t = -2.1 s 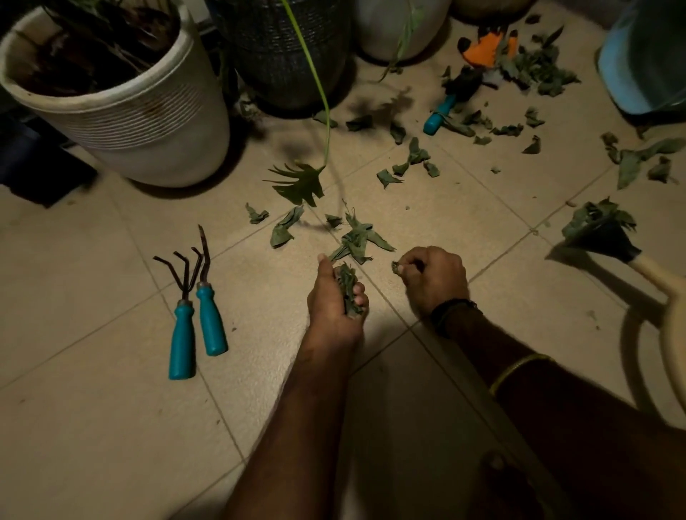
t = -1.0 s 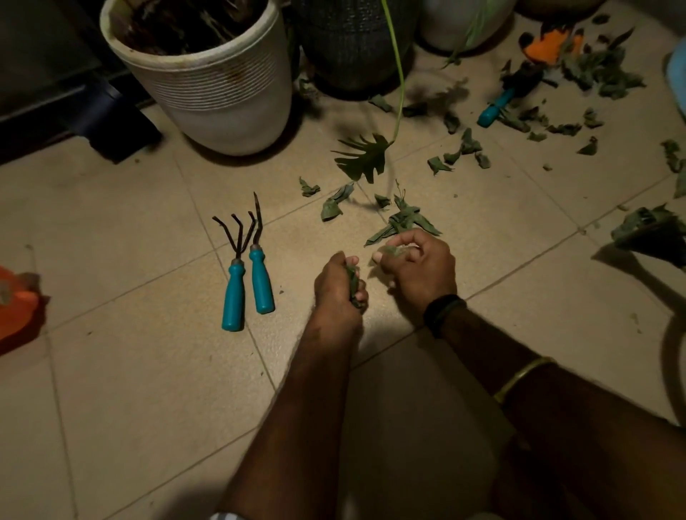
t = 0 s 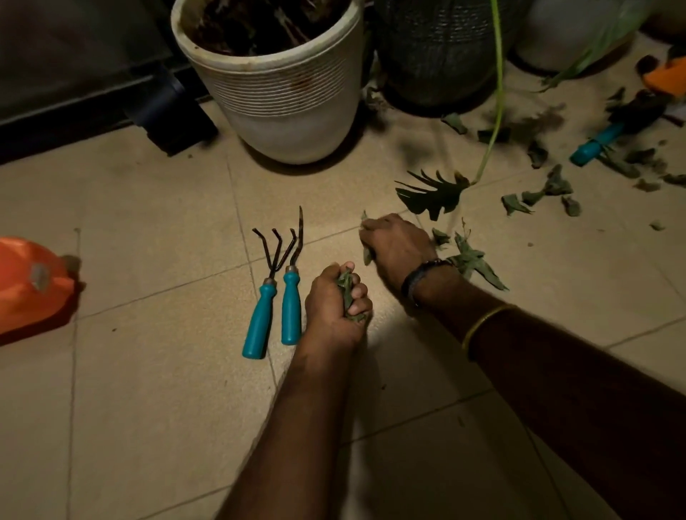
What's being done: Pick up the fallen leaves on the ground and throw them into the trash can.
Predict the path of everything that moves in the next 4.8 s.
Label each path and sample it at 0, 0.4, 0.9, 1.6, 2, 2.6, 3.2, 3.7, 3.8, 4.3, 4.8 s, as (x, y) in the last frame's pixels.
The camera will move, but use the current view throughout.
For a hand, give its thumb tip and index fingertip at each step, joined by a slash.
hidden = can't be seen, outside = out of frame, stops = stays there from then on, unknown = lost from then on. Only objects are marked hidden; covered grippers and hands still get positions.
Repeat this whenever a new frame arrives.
bunch of dry green leaves: (348, 293) (348, 288) hidden hidden hidden hidden hidden outside hidden hidden hidden
small bunch of dry green leaves: (368, 247) (387, 251) hidden hidden hidden hidden hidden hidden hidden hidden hidden
right hand: (376, 249)/(363, 231) (391, 250)/(379, 242) unknown

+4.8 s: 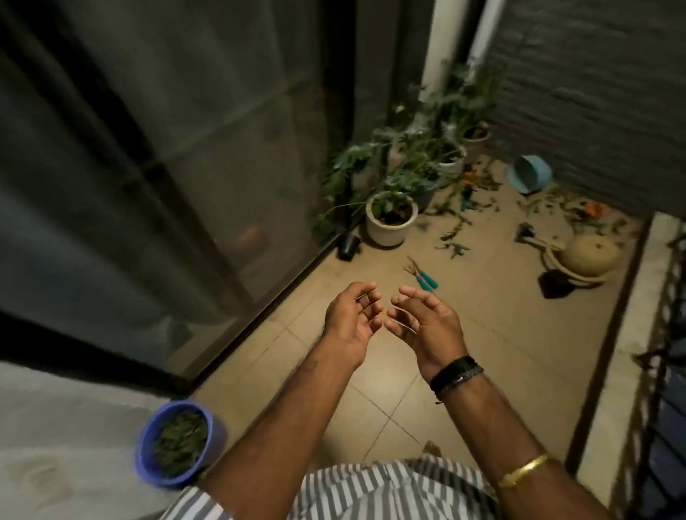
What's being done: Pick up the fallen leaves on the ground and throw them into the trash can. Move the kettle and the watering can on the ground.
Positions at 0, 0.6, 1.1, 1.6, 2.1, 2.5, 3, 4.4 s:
beige watering can: (586, 257) (586, 257) (586, 257) (586, 257) (586, 257) (591, 258) (621, 256) (589, 329)
left hand: (365, 289)/(371, 289) (610, 229)/(618, 231) (685, 180)/outside (672, 201)/(678, 201) (612, 245)/(625, 243) (602, 244)/(597, 252) (612, 235)/(611, 240) (585, 273)/(585, 276)
right hand: (392, 303)/(392, 293) (652, 256)/(652, 250) outside outside/(684, 216) (601, 268)/(602, 276) (589, 270)/(589, 278) (605, 255)/(604, 257) (571, 304)/(569, 308)

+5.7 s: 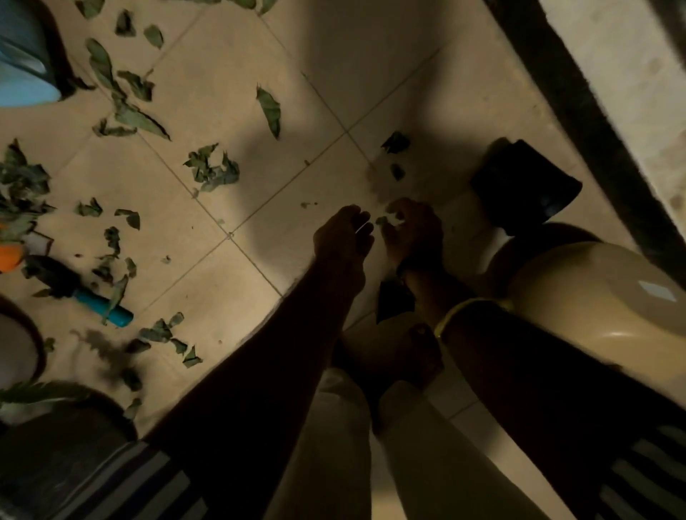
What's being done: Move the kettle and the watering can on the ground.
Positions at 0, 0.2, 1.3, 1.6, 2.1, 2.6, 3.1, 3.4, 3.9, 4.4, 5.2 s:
handful of dry green leaves: hidden hidden (291, 141) outside hidden outside outside outside outside outside outside

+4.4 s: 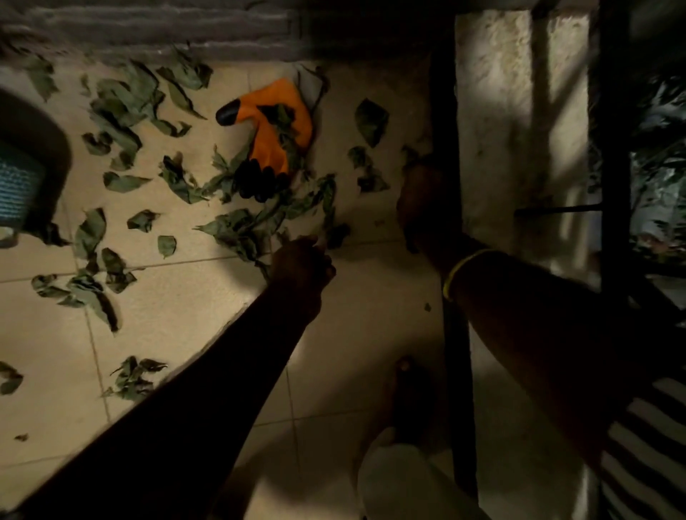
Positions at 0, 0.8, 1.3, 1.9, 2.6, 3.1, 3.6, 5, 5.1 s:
orange and black gardening glove: (274, 129) (274, 129) (274, 129) (274, 129) (281, 220) (293, 223) (406, 129) (398, 137) (398, 137)
handful of dry green leaves: (319, 263) (311, 247) (285, 255) (240, 269) (243, 275) (241, 280) (255, 269) (232, 298) (231, 300)
left hand: (298, 243)/(313, 240) (303, 228)/(302, 234) (267, 225)/(293, 235) (231, 248)/(233, 250) (227, 253)/(245, 246) (229, 245)/(235, 251) (238, 239)/(243, 253) (226, 283)/(233, 286) (224, 282)/(235, 284)
right hand: (402, 178)/(405, 169) (364, 171)/(359, 135) (281, 242)/(281, 240) (286, 184)/(290, 154) (283, 219)/(304, 195) (323, 213)/(322, 213) (340, 147)/(352, 126) (353, 247)/(352, 239) (358, 244)/(353, 241)

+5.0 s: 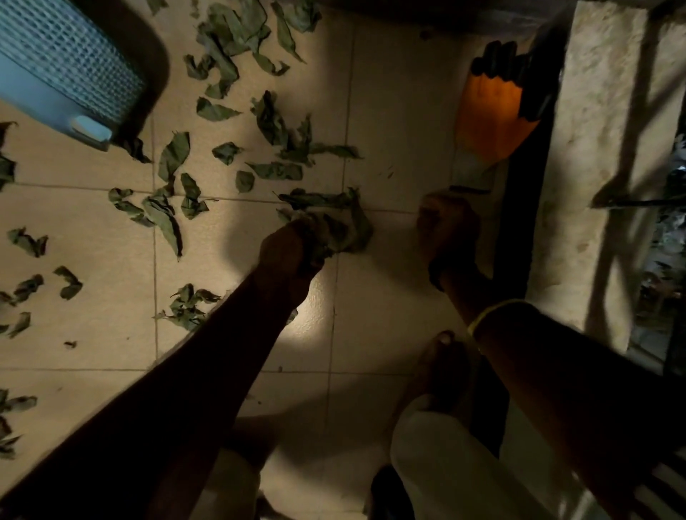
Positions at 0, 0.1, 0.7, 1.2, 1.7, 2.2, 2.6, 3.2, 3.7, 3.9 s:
handful of dry green leaves: (314, 238) (310, 241) (279, 233) (295, 249) (253, 270) (237, 284) outside hidden hidden hidden
left hand: (309, 223)/(319, 226) (307, 222)/(318, 225) (265, 218)/(273, 217) (278, 209)/(305, 227) (232, 240)/(252, 251) (216, 257)/(229, 268) unknown
right hand: (425, 215)/(422, 208) (429, 213)/(421, 211) (344, 226)/(340, 234) (308, 241)/(304, 226) (293, 222)/(294, 198) (290, 247)/(289, 238) unknown

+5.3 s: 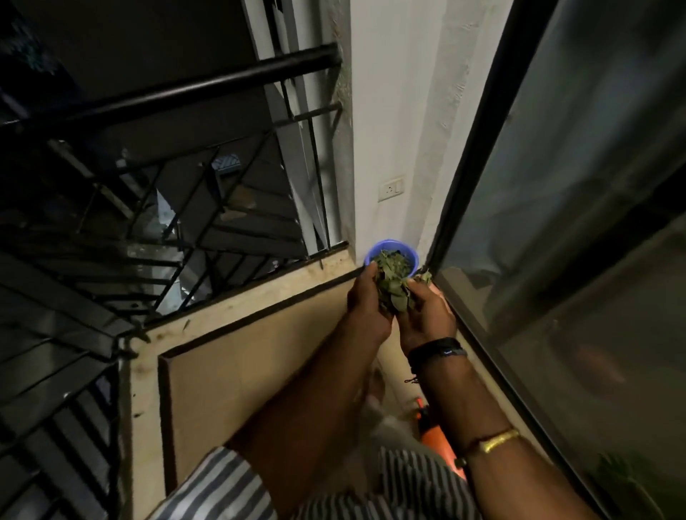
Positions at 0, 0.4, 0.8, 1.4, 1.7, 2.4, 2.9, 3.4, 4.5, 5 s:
handful of dry green leaves: (393, 287) (389, 224) (392, 236) (398, 232) hidden hidden hidden hidden hidden hidden
left hand: (378, 267)/(391, 273) (383, 212)/(393, 221) (394, 224)/(393, 237) (387, 220)/(390, 231) (407, 186)/(414, 192) (475, 166)/(479, 171) (471, 354)/(475, 359) outside outside outside
right hand: (403, 288)/(405, 280) (396, 218)/(398, 220) (398, 234)/(399, 231) (411, 238)/(410, 236) (426, 203)/(428, 199) (480, 182)/(491, 179) (457, 389)/(471, 402) outside outside outside

